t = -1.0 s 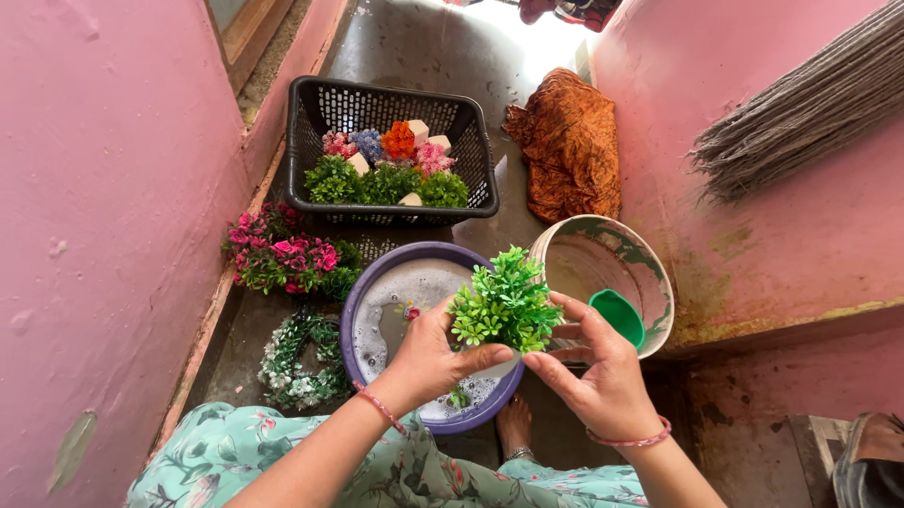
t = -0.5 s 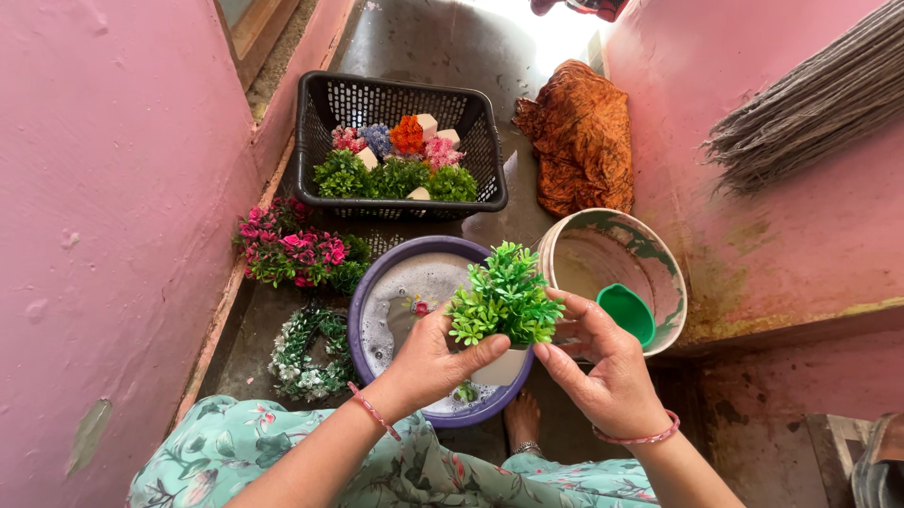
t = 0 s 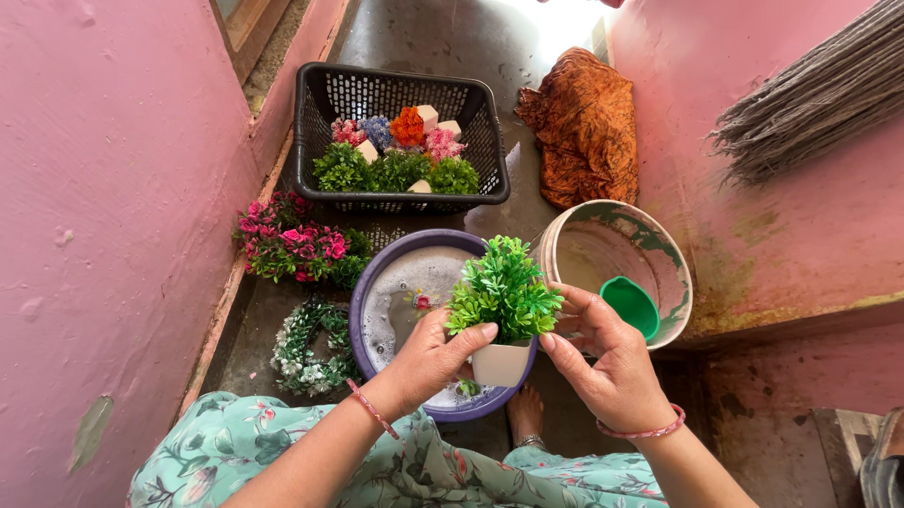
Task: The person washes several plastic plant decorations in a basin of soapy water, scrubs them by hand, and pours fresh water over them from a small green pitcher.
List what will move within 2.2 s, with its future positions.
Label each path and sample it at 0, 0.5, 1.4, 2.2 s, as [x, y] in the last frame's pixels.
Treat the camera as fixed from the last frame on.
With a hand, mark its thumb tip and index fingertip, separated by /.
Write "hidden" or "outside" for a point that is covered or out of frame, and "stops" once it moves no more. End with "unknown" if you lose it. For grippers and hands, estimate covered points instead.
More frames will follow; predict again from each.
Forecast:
left hand: [489, 327]/[500, 315] [503, 339]/[499, 298] [505, 341]/[486, 307] [476, 320]/[485, 306]
right hand: [547, 343]/[550, 288] [544, 338]/[558, 281] [536, 333]/[551, 266] [546, 325]/[551, 265]

